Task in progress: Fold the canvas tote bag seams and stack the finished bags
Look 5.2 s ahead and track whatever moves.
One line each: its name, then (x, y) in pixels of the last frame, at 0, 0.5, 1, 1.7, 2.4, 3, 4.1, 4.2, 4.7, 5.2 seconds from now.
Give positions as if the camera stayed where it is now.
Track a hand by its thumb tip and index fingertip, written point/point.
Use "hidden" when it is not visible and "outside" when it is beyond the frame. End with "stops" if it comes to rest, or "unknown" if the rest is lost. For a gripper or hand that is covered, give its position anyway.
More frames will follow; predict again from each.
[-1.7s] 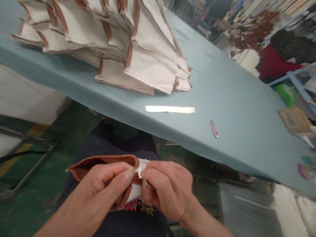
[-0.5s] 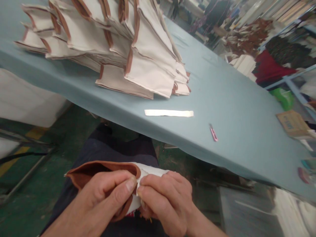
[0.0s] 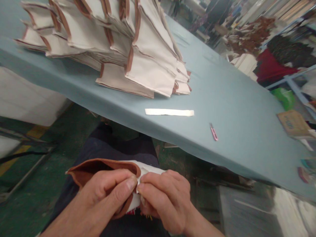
cream canvas tote bag with brown lining: (123, 184) (123, 185) (121, 185) (122, 184) (121, 174) (120, 174) (116, 179) (117, 177) (121, 180) (116, 194)
left hand: (141, 179)/(124, 206) (138, 179)/(116, 210) (143, 178)/(122, 201) (137, 174)/(118, 195) (131, 162)/(113, 176) (127, 173)/(123, 184) unknown
right hand: (138, 200)/(136, 189) (140, 200)/(135, 190) (139, 192)/(133, 189) (135, 198)/(129, 186) (122, 203)/(122, 172) (121, 198)/(120, 176) (124, 192)/(122, 185) (126, 188)/(123, 181) (137, 182)/(138, 156) (101, 205)/(123, 187)

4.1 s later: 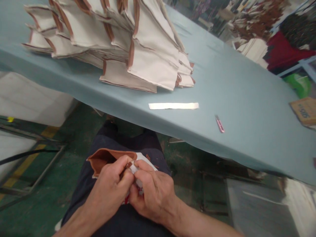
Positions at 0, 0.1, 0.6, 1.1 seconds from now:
cream canvas tote bag with brown lining: (126, 169) (126, 167) (131, 168) (127, 179)
right hand: (134, 180)/(131, 174) (136, 176)/(132, 170) (146, 169)/(146, 145) (115, 187)/(134, 173)

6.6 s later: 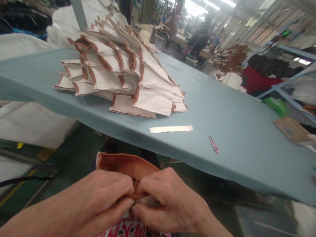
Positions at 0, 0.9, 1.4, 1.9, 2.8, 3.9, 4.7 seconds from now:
cream canvas tote bag with brown lining: (133, 191) (144, 198) (151, 207) (143, 200) (134, 197) (140, 193) (123, 195)
right hand: (134, 206)/(148, 208) (142, 201)/(159, 210) (188, 173)/(185, 186) (171, 163)/(178, 178) (162, 157)/(163, 168) (145, 172)/(143, 180) (135, 180)/(128, 193)

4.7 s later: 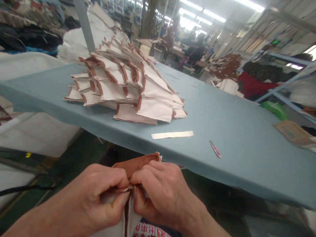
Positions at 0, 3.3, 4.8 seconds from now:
cream canvas tote bag with brown lining: (131, 197) (159, 211) (148, 194)
left hand: (119, 184)/(111, 205) (142, 210)/(132, 227) (147, 159)/(143, 189)
right hand: (142, 183)/(136, 196) (151, 217)/(162, 223) unknown

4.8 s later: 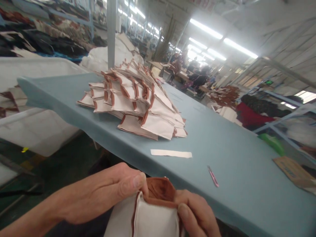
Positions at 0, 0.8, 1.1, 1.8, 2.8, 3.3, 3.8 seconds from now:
cream canvas tote bag with brown lining: (147, 214) (148, 214) (154, 217) (154, 225) (151, 219) (151, 219) (144, 223)
left hand: (151, 175)/(140, 208) (146, 201)/(134, 211) (150, 196)/(133, 210) (146, 213)/(136, 221) (138, 197)/(126, 212) (144, 186)/(134, 202) (138, 189)/(133, 204)

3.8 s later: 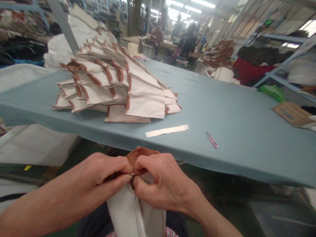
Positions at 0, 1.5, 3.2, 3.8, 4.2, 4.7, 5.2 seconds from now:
cream canvas tote bag with brown lining: (137, 201) (147, 204) hidden (130, 171) (138, 158) (147, 151) (141, 162)
right hand: (138, 178)/(148, 181) (146, 185)/(152, 187) (154, 160)/(153, 158) (150, 136)/(150, 139) (152, 132)/(152, 138) (154, 130)/(154, 136) (157, 127)/(157, 132)

